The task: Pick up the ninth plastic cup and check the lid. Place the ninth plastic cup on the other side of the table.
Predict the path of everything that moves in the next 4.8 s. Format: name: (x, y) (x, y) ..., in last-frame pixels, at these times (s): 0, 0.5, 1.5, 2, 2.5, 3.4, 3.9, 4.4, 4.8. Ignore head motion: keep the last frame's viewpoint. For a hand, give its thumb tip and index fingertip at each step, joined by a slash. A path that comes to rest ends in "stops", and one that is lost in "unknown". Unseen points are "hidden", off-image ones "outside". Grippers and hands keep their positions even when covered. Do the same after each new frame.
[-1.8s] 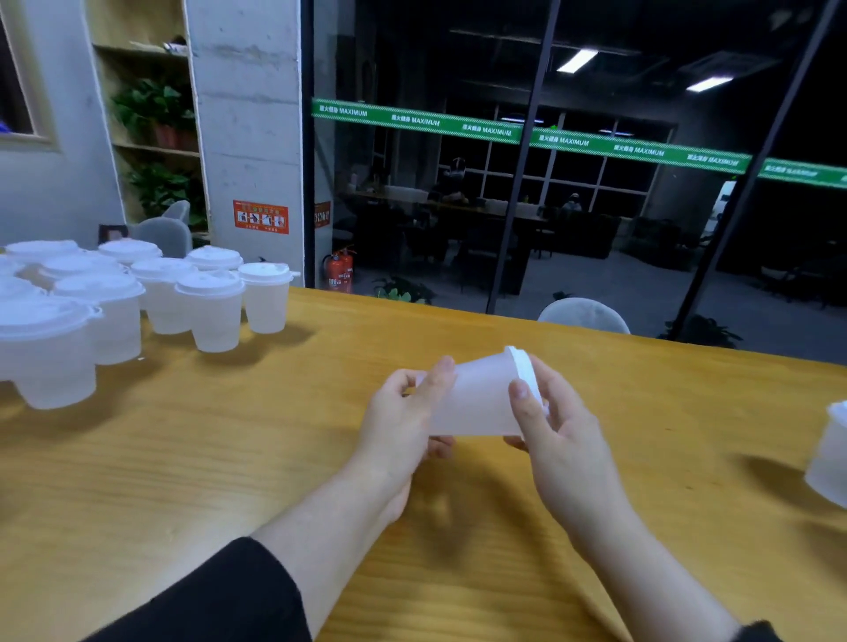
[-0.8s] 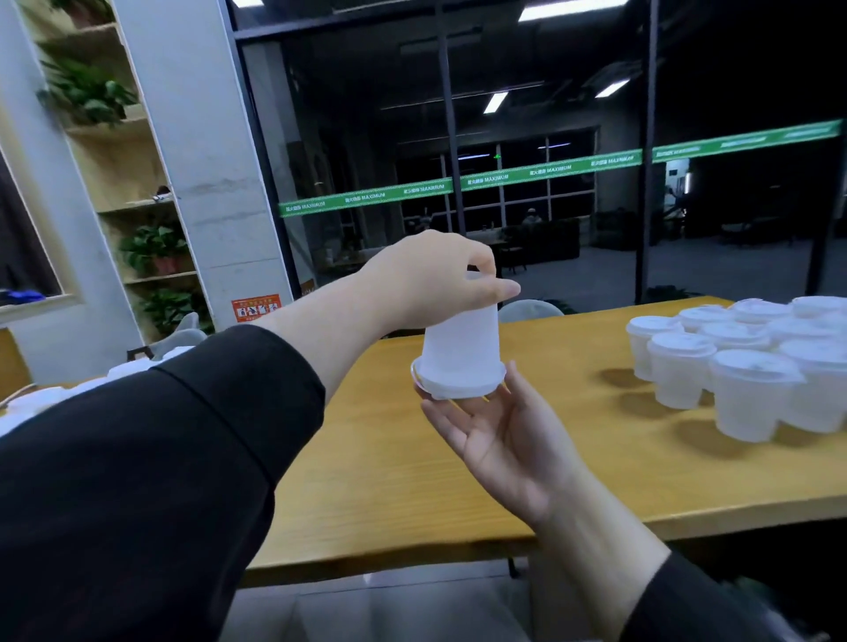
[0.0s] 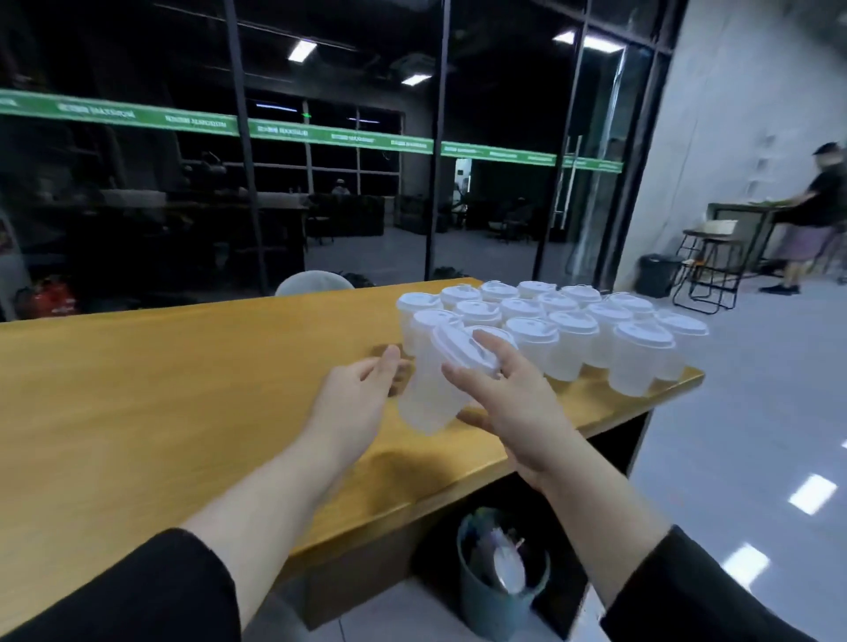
translucent plastic cup with white lid: (443, 377) (593, 384) (603, 356) hidden hidden hidden hidden hidden hidden
translucent plastic cup with white lid: outside outside outside outside outside outside (32, 401) (29, 400) (25, 409)
left hand: (394, 347)/(418, 368) (558, 342)/(571, 360) (483, 332)/(511, 369) outside outside outside outside/(29, 363) outside/(26, 347) (4, 375)/(34, 356)
right hand: (442, 362)/(466, 328) (574, 374)/(609, 329) (590, 348)/(575, 351) (24, 371)/outside outside outside (8, 407)/(61, 366) (79, 382)/(72, 385) (54, 363)/(45, 371)

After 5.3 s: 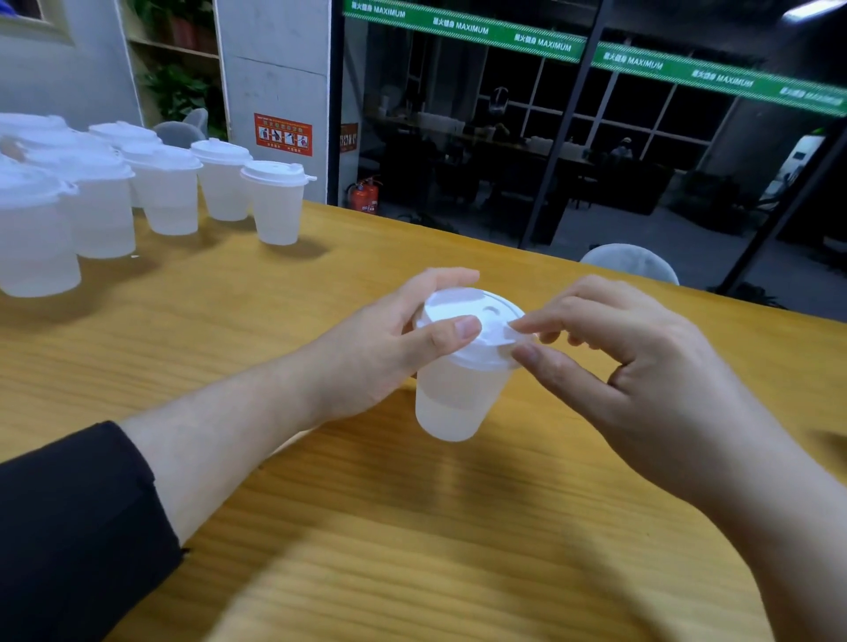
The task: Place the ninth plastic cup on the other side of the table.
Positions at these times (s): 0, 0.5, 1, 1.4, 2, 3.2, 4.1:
translucent plastic cup with white lid: (463, 367) (470, 365) (455, 345) (472, 334) (483, 337) hidden hidden
left hand: (481, 320)/(490, 275) (478, 303)/(475, 253) (413, 279)/(450, 322) (458, 306)/(488, 346) (468, 316)/(495, 346) unknown
right hand: (530, 343)/(511, 336) (535, 302)/(533, 319) (430, 332)/(467, 256) (469, 309)/(490, 220) (475, 299)/(491, 240) outside/(713, 321) unknown

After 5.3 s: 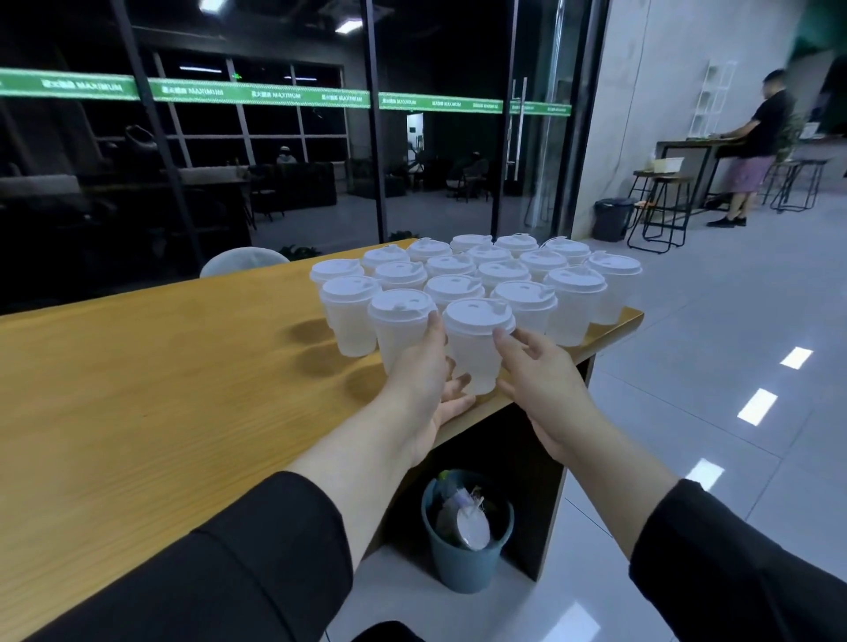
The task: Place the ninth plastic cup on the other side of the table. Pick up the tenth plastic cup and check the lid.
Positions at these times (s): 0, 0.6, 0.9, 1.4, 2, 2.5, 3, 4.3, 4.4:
translucent plastic cup with white lid: (476, 344) (388, 359) hidden hidden hidden hidden hidden hidden hidden
left hand: (436, 308)/(450, 332) outside/(40, 362) outside outside outside outside outside outside outside
right hand: (495, 326)/(501, 323) (137, 300)/(122, 312) outside outside outside outside outside outside outside

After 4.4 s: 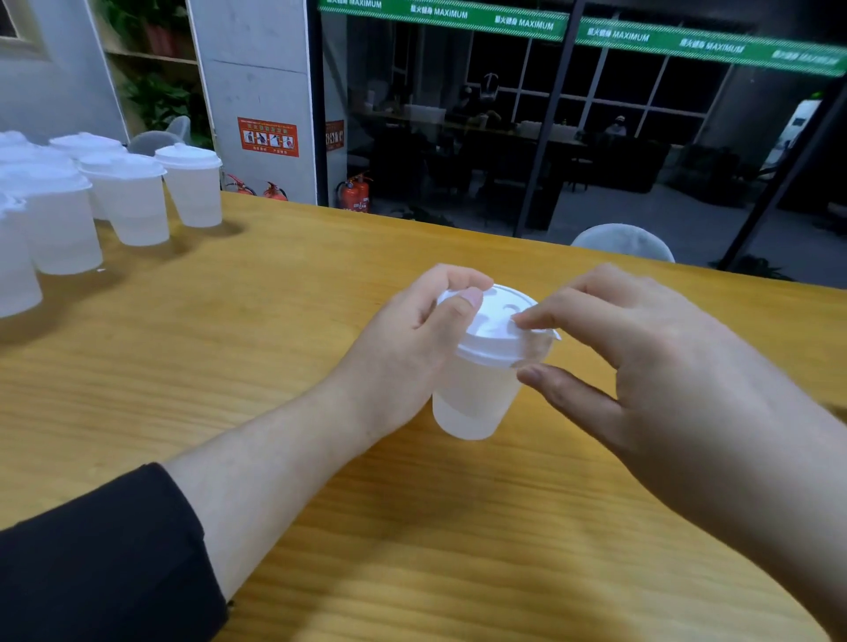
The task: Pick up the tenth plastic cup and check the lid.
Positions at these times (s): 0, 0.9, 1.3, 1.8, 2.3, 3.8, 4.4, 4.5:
translucent plastic cup with white lid: (482, 363) (521, 335) (518, 336) (532, 317) (527, 337) hidden hidden hidden
left hand: (473, 291)/(500, 294) (431, 247)/(496, 285) (484, 291)/(524, 338) (476, 262)/(470, 316) (487, 284)/(499, 326) unknown
right hand: (522, 370)/(516, 339) (504, 329)/(540, 243) (546, 340)/(545, 226) (559, 282)/(557, 227) (529, 314)/(536, 258) (839, 281)/(612, 258) unknown

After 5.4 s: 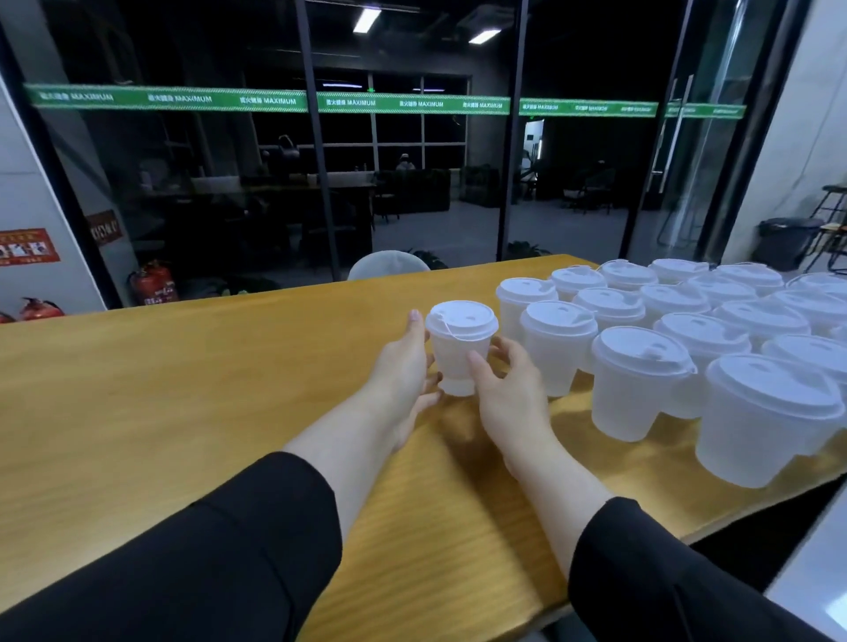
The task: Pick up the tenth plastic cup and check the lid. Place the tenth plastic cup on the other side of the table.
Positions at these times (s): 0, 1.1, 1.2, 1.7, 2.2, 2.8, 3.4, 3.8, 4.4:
translucent plastic cup with white lid: (462, 347) (474, 334) stops
translucent plastic cup with white lid: hidden outside outside outside outside outside (202, 395) (193, 396) (180, 401)
left hand: (417, 314)/(430, 334) (84, 333)/(135, 346) outside outside unknown
right hand: (473, 353)/(491, 334) (290, 330)/(288, 334) (178, 346)/(180, 351) outside outside outside (156, 401)/(178, 367) (141, 406)/(158, 353) (151, 366)/(155, 367)

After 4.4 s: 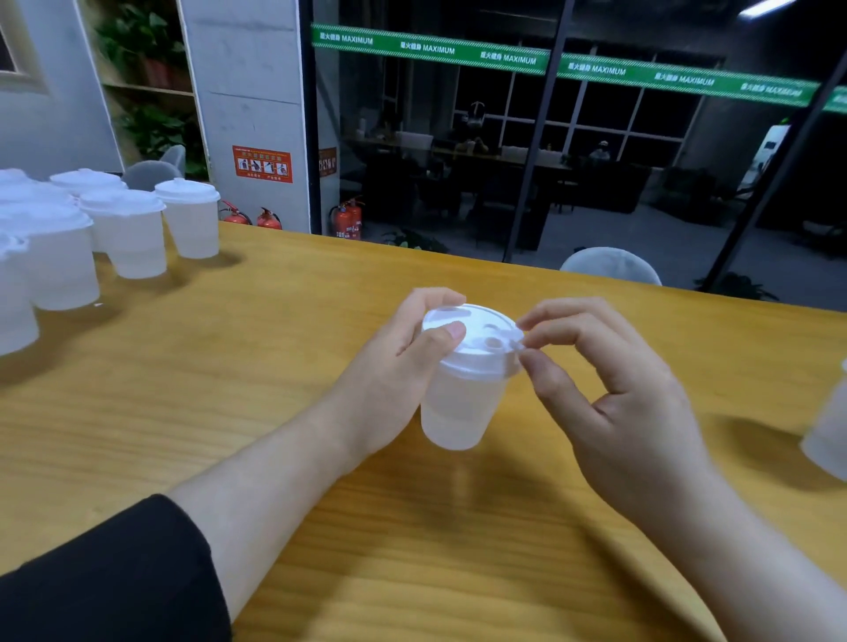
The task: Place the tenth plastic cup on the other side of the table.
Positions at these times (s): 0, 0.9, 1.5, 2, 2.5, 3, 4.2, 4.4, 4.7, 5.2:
translucent plastic cup with white lid: (466, 377) (473, 386) (476, 386) (479, 389) (484, 388) (490, 393) (491, 393) (498, 387) (501, 357) (493, 358)
left hand: (466, 325)/(476, 310) (471, 309)/(489, 319) (470, 317)/(480, 315) (432, 299)/(476, 340) (469, 310)/(492, 306) (483, 334)/(509, 336) (414, 276)/(456, 295) (425, 306)/(465, 346) (471, 312)/(521, 349) (462, 315)/(485, 356)
right hand: (525, 350)/(520, 350) (513, 363)/(507, 359) (506, 364)/(511, 356) (447, 371)/(474, 302) (540, 364)/(560, 322) (560, 356)/(558, 361) (447, 389)/(473, 287) (459, 365)/(489, 290) (483, 320)/(527, 236) (514, 315)/(522, 250)

